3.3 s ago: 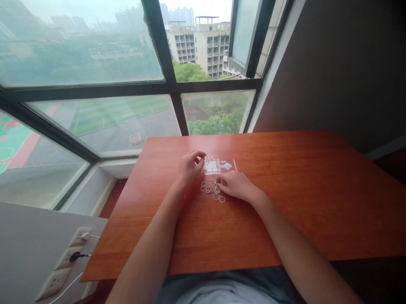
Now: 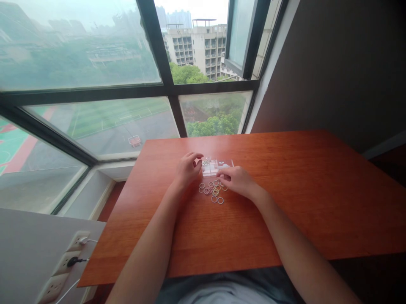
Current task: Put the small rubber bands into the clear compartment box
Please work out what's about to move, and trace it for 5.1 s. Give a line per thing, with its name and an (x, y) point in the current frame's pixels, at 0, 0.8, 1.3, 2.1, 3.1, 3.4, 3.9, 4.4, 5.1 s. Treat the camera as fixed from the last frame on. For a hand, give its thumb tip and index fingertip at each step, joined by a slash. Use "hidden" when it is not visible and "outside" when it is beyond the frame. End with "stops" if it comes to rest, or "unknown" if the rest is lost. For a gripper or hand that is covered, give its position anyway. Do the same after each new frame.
pale green rubber band: (216, 183) (217, 182) (216, 173) (219, 169) (201, 159) hidden hidden hidden hidden
pale green rubber band: (225, 187) (225, 187) (225, 187) (225, 187) (225, 187) (225, 187) (225, 187) (224, 186) (222, 167)
left hand: (200, 161)/(204, 158) (201, 162)/(204, 159) (202, 162)/(205, 159) (217, 170)/(220, 169) (201, 159)/(201, 159) (202, 160)/(203, 159) (200, 161)/(202, 159) (200, 161)/(203, 159) (205, 161)/(207, 160)
right hand: (220, 179)/(218, 179) (219, 182)/(219, 183) (220, 175)/(217, 175) (222, 171)/(220, 172) (223, 171)/(219, 170) (223, 172)/(220, 171) (229, 178)/(226, 178) (227, 182)/(225, 183) (224, 171)/(223, 170)

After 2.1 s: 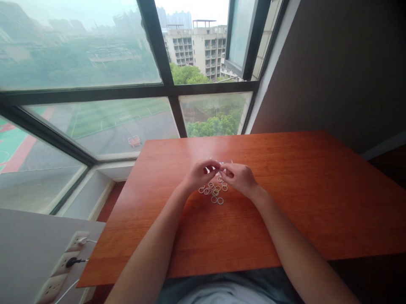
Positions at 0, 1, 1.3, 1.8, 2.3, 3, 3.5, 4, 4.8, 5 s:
pale green rubber band: (219, 170) (201, 159) hidden hidden hidden hidden hidden hidden hidden hidden
pale green rubber band: (225, 188) (225, 188) (225, 188) (225, 188) (224, 186) (222, 168) (222, 167) (204, 158) hidden hidden
left hand: (217, 170)/(220, 169) (201, 159)/(201, 159) (202, 161)/(203, 160) (200, 161)/(202, 159) (201, 161)/(203, 159) (205, 162)/(207, 161) (223, 169)/(223, 171) (204, 158)/(203, 159) stops
right hand: (222, 172)/(220, 172) (223, 172)/(220, 171) (223, 173)/(220, 172) (229, 178)/(226, 179) (227, 183)/(225, 184) (224, 171)/(223, 171) (225, 169)/(224, 168) (224, 170)/(222, 169) (222, 175)/(220, 175) (221, 182)/(218, 182)

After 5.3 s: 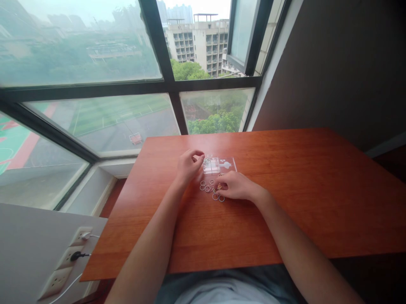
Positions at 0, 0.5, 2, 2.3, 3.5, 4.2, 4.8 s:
pale green rubber band: (216, 189) (216, 189) (216, 188) (218, 172) (206, 158) hidden hidden
right hand: (220, 192)/(216, 191) (222, 191)/(221, 194) (221, 189)/(223, 192) (220, 175)/(219, 175) (221, 173)/(219, 174) (224, 187)/(220, 190) (224, 194)/(219, 198)

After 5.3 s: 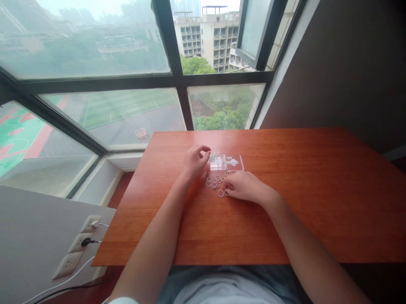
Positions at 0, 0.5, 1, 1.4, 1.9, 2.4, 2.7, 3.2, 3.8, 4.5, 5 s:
pale green rubber band: (226, 193) (223, 182) (230, 161) (231, 159) (231, 160) (210, 149) hidden hidden hidden hidden hidden
yellow rubber band: hidden hidden (224, 179) (224, 179) (224, 179) (224, 179) (224, 179) (224, 179) (222, 179) (226, 162) (218, 155)
left hand: (209, 153)/(211, 152) (209, 153)/(212, 152) (213, 154)/(214, 153) (231, 162)/(230, 164) (230, 163)/(230, 165) (209, 150)/(208, 152) (210, 154)/(211, 154) (209, 154)/(210, 153) (210, 154)/(212, 153) (226, 162)/(224, 163) (219, 155)/(218, 156)
right hand: (229, 189)/(225, 192) (228, 183)/(226, 185) (234, 164)/(232, 164) (234, 162)/(233, 162) (233, 163)/(231, 163) (233, 166)/(231, 165) (234, 167)/(231, 165) (231, 174)/(229, 174) (227, 181)/(225, 183) (230, 166)/(227, 165) (230, 168)/(229, 168)

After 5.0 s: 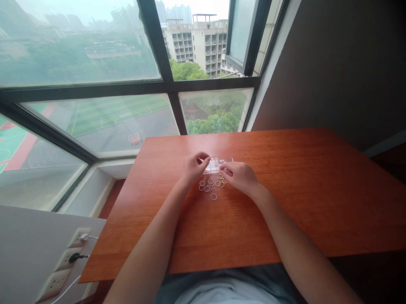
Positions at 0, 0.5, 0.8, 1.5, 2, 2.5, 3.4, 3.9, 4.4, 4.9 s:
yellow rubber band: (218, 183) (218, 183) (218, 183) (218, 183) (219, 179) (221, 173) (219, 164) (210, 159) hidden hidden
left hand: (211, 159)/(210, 160) (207, 159)/(208, 157) (204, 159)/(206, 157) (204, 163)/(206, 159) (203, 164)/(206, 159) (204, 165)/(207, 160) (221, 167)/(219, 166) (208, 159)/(208, 156) (205, 162)/(207, 158) (206, 162)/(209, 158)
right hand: (222, 171)/(221, 171) (228, 176)/(225, 176) (230, 176)/(228, 177) (226, 177)/(223, 176) (223, 179)/(222, 180) (223, 176)/(223, 176) (224, 169)/(222, 168) (222, 175)/(220, 175) (228, 177)/(227, 178) (228, 179)/(227, 180)

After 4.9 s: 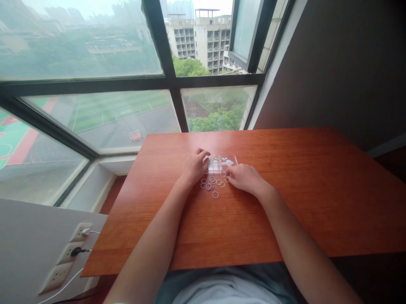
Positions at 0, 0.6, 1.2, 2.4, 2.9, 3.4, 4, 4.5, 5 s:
yellow rubber band: (226, 178) (224, 169) (225, 161) hidden hidden hidden hidden hidden hidden
yellow rubber band: (219, 182) (219, 182) (219, 182) (219, 182) (219, 181) (221, 178) (224, 162) (215, 159) (215, 159)
left hand: (208, 160)/(211, 156) (209, 159)/(210, 155) (225, 164)/(223, 165) (207, 157)/(209, 156) (207, 158)/(209, 156) (208, 158)/(210, 156) (222, 166)/(223, 165) (215, 161)/(216, 161) (213, 160)/(213, 160)
right hand: (230, 177)/(228, 178) (228, 174)/(226, 174) (229, 164)/(228, 164) (225, 178)/(223, 179) (223, 182)/(221, 183) (224, 181)/(224, 182) (226, 164)/(226, 164) (227, 166)/(226, 164) (226, 170)/(224, 171)

